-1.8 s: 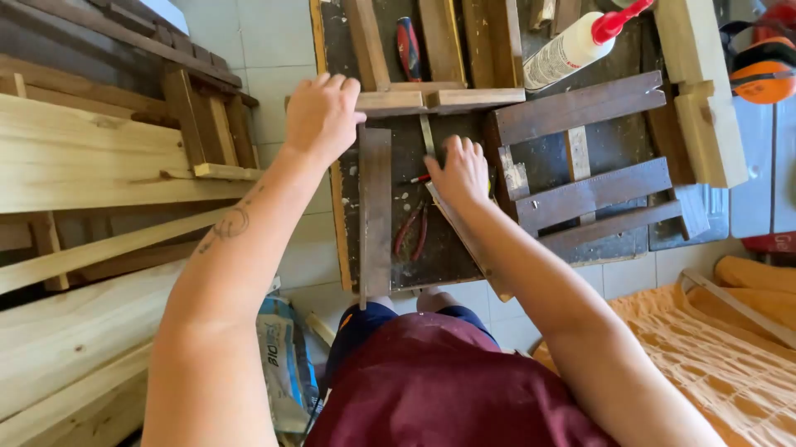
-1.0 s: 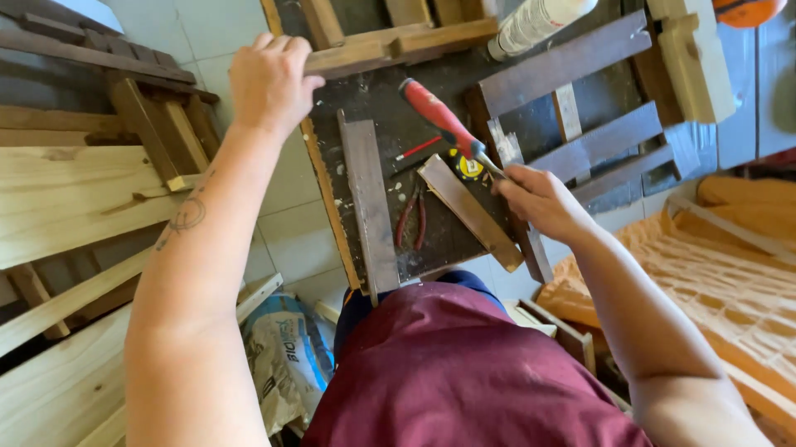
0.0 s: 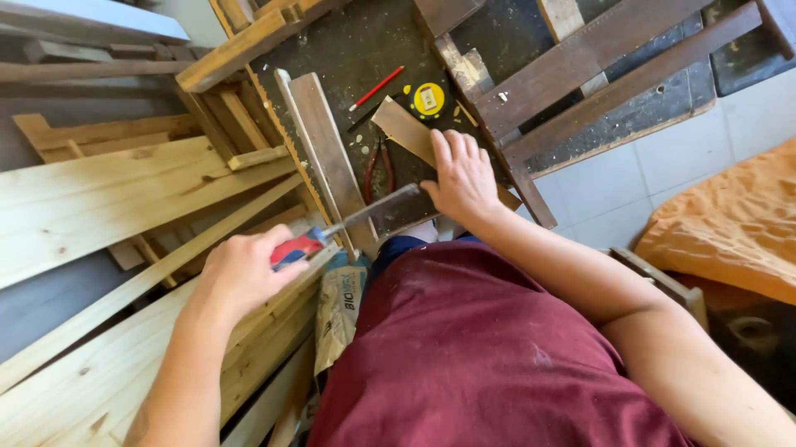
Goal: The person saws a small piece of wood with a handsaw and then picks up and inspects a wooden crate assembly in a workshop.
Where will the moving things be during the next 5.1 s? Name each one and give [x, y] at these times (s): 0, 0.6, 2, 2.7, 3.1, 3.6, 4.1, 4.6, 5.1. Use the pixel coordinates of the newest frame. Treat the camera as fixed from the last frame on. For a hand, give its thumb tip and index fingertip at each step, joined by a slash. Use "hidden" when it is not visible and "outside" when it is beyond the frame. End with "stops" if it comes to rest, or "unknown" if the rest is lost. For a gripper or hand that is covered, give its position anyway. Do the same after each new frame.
chisel with red and blue handle: [330, 232] [349, 201] [371, 175] [358, 173] [354, 175] [354, 172] [346, 183] [347, 185] [357, 185]
short brown wooden slat: [429, 145] [439, 166] stops
left hand: [305, 270]/[291, 251] [318, 240]/[321, 212] [356, 192]/[364, 169] [341, 199]/[349, 168] [333, 198]/[344, 173] [330, 178]/[346, 167] [323, 210]/[332, 185] [323, 210]/[334, 186] [327, 209]/[349, 185]
right hand: [425, 186]/[434, 131] [442, 192]/[442, 149] stops

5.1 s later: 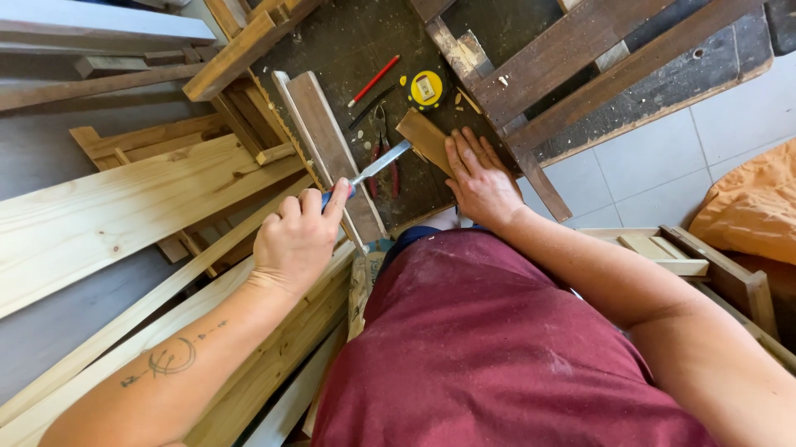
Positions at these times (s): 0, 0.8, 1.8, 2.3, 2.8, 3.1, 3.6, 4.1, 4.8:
chisel with red and blue handle: [354, 183] [346, 191] [361, 196] [362, 200] [366, 202] [366, 204] [367, 201] [362, 193] [363, 194]
left hand: [324, 209]/[345, 184] [325, 224]/[331, 194] [330, 227]/[347, 201] [337, 231]/[342, 202] [348, 243]/[333, 226] [358, 238]/[336, 230] [360, 234]/[335, 223] [349, 218]/[326, 217] [353, 224]/[328, 217]

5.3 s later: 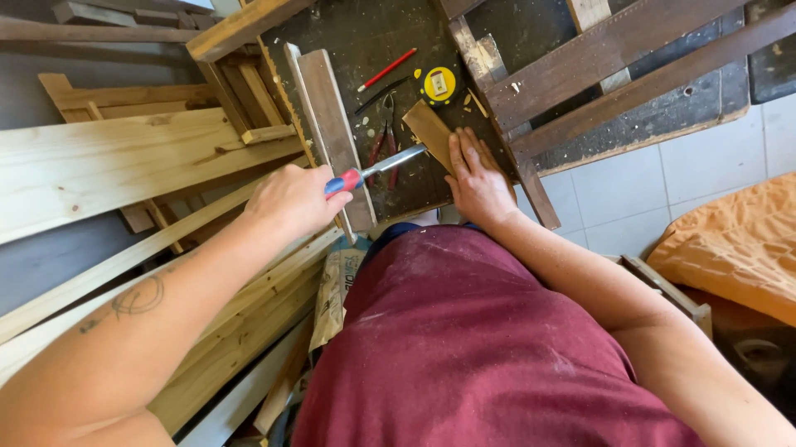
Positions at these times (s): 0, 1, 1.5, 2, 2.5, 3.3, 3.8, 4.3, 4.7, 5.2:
chisel with red and blue handle: [362, 175] [370, 174] [365, 183] [370, 187] [369, 180] [364, 193] [360, 187] [361, 185] stops
left hand: [342, 197]/[327, 196] [340, 183]/[340, 172] [350, 208]/[335, 191] [354, 210]/[339, 198] [353, 201]/[336, 192] [347, 219]/[330, 209] [346, 213]/[332, 201] [349, 210]/[334, 197] [340, 207]/[329, 199] [339, 200]/[332, 194]

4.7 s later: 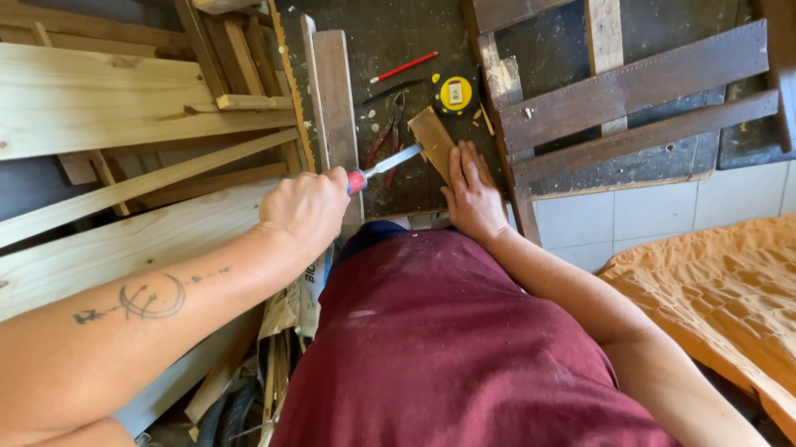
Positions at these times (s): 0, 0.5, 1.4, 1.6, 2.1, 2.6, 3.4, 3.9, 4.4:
chisel with red and blue handle: [364, 175] [364, 176] [370, 192] [369, 193] [368, 188] [373, 186] [374, 200] stops
left hand: [334, 197]/[323, 187] [333, 190]/[326, 182] [354, 219]/[334, 206] [355, 220]/[333, 210] [353, 214]/[332, 204] [353, 208]/[335, 193] [362, 222]/[341, 216] [348, 218]/[337, 214] [362, 226]/[342, 218]

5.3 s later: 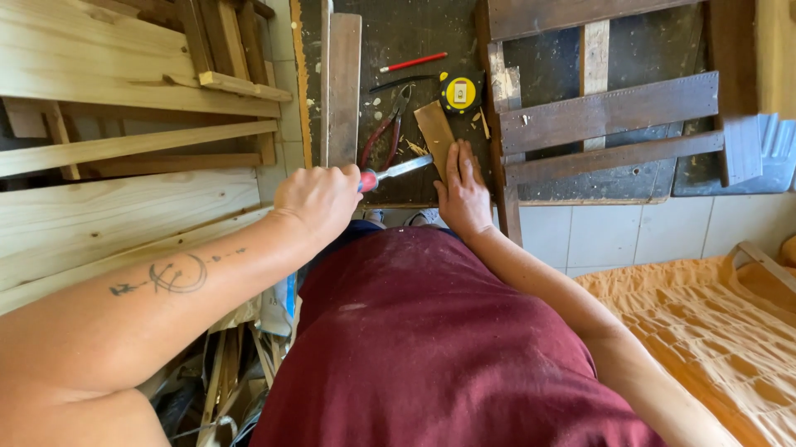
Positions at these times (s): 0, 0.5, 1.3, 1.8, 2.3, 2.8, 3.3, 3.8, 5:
chisel with red and blue handle: [376, 178] [376, 177] [335, 183] [329, 202] [330, 204] [332, 187] [357, 163] [360, 156] [356, 150]
short brown wooden slat: [444, 151] [445, 150] [450, 157] [460, 162] [454, 161] [453, 164] [450, 160] [448, 160] [443, 161]
left hand: [354, 197]/[340, 187] [357, 197]/[339, 190] [320, 215]/[299, 201] [313, 231]/[296, 227] [315, 234]/[298, 228] [316, 217]/[297, 210] [338, 187]/[325, 174] [339, 178]/[326, 163] [338, 166]/[324, 159]
right hand: [434, 180]/[452, 145] [436, 179]/[453, 144] [439, 183]/[466, 143] [456, 167]/[462, 154] [447, 173]/[455, 144] [441, 187]/[445, 153] stops

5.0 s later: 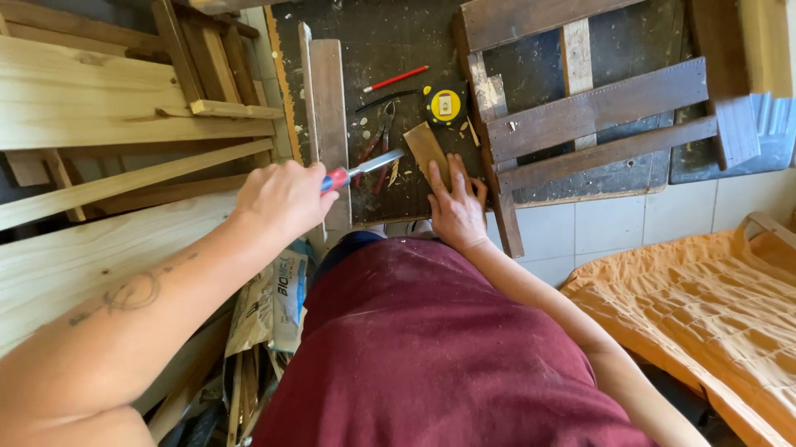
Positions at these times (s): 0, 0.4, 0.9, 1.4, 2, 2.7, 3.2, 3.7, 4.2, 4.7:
chisel with red and blue handle: [346, 175] [328, 187] [337, 195] [318, 175] [346, 108] stops
short brown wooden slat: [435, 171] [445, 182] [477, 144] [481, 159] [498, 138] outside outside [342, 16] stops
pale wood shavings: [393, 173] [393, 173] [393, 173] [393, 173] [393, 173] [393, 173] [393, 173] [407, 179] [419, 186] hidden
left hand: [329, 193]/[315, 187] [317, 219]/[301, 222] [331, 232]/[314, 234] [321, 212]/[304, 207] [338, 147]/[318, 128] [311, 39]/[272, 29] [348, 12]/outside [395, 185]/[395, 160] [415, 218]/[418, 182] [436, 211]/[451, 185]
right hand: [431, 195]/[431, 163] [436, 187]/[445, 148] [502, 118]/[463, 107] [488, 147]/[489, 120] [486, 163]/[508, 112] [452, 190]/[465, 166] [443, 166]/[471, 131] [407, 231]/[407, 235] [420, 214]/[405, 218] [428, 203]/[409, 216]

